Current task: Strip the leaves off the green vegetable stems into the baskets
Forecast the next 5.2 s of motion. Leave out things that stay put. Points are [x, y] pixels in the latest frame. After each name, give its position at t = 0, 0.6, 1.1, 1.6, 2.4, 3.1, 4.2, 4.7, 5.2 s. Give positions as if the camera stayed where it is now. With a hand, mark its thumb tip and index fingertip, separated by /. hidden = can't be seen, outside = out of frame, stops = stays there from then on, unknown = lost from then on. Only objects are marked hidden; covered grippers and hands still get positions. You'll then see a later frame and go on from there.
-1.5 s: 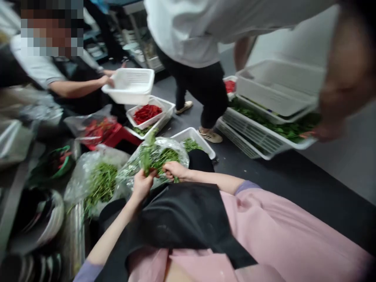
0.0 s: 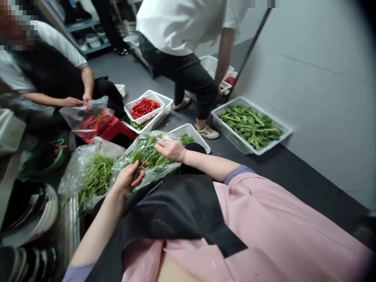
small white basket of stripped leaves: [192, 139] [192, 139] [192, 139] [192, 139] [192, 139] [192, 139] [192, 139] [185, 134] [181, 131]
bunch of leafy green stems: [142, 159] [148, 154] [137, 155] [147, 153] [145, 153] [133, 160] hidden hidden [117, 141]
left hand: [142, 162]/[148, 166] [146, 167]/[147, 165] [145, 166]/[145, 165] [149, 165]/[146, 164] [146, 165]/[146, 161] [130, 176]/[130, 173] unknown
right hand: [160, 149]/[158, 149] [164, 148]/[164, 153] [173, 128]/[173, 131] [150, 161]/[153, 161] [155, 157]/[159, 158] [143, 161]/[147, 162] [190, 130]/[191, 130] unknown

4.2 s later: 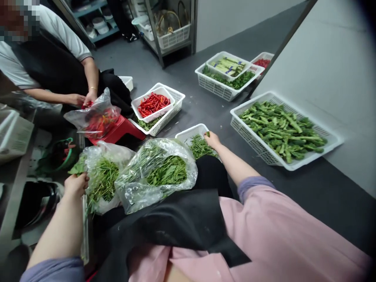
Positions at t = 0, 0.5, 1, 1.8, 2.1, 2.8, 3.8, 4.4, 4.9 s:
small white basket of stripped leaves: [199, 144] [195, 139] [192, 136] [187, 136] stops
bunch of leafy green stems: hidden hidden [117, 154] [142, 188] [139, 172] [130, 178] [146, 168] [161, 181] [153, 187]

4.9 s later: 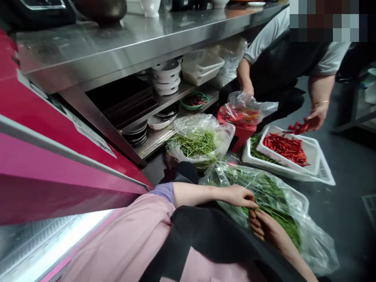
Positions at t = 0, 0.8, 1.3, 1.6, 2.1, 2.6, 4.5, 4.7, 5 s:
bunch of leafy green stems: [254, 210] [228, 147] hidden hidden hidden hidden hidden hidden hidden
left hand: [256, 208]/[249, 206] [231, 148]/[228, 144] [237, 197]/[234, 191] [241, 200]/[238, 194] [207, 161]/[204, 161] [210, 169]/[205, 169] [200, 173]/[195, 174] [200, 176]/[197, 177] [202, 171]/[195, 171]
right hand: [253, 209]/[252, 217] [368, 213]/[357, 208] [323, 206]/[313, 197] [341, 227]/[324, 213] [322, 267]/[314, 259] [317, 261]/[308, 255] outside outside [335, 272]/[325, 270]

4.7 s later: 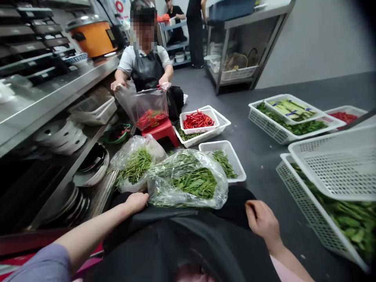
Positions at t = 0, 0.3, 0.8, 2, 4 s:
left hand: [145, 198]/[146, 200] [145, 192]/[143, 196] [150, 193]/[149, 194] [149, 193]/[148, 194] unknown
right hand: [246, 204]/[244, 205] [230, 189]/[230, 192] [236, 195]/[237, 197] [237, 196]/[237, 199] [246, 197]/[241, 202]

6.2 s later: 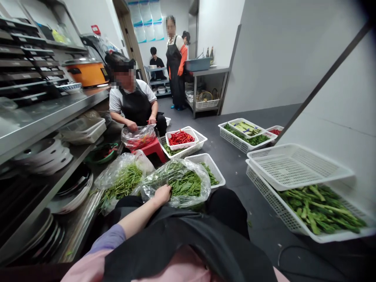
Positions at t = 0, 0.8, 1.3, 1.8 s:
left hand: [170, 191]/[170, 192] [162, 195]/[163, 193] [175, 202]/[177, 201] [153, 187]/[153, 182]

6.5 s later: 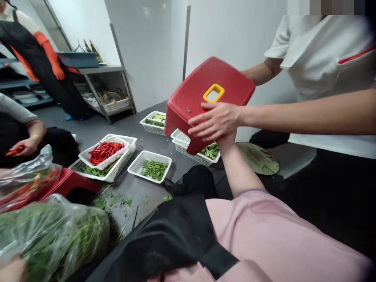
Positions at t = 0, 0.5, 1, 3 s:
clear plastic bag of leafy greens: hidden outside [7, 249] [133, 195]
clear plastic bag of stripped stems: [94, 235] [94, 235] [82, 249] [104, 235]
right hand: [218, 105]/[212, 110] [158, 180]/[156, 180] [81, 215]/[86, 217] unknown

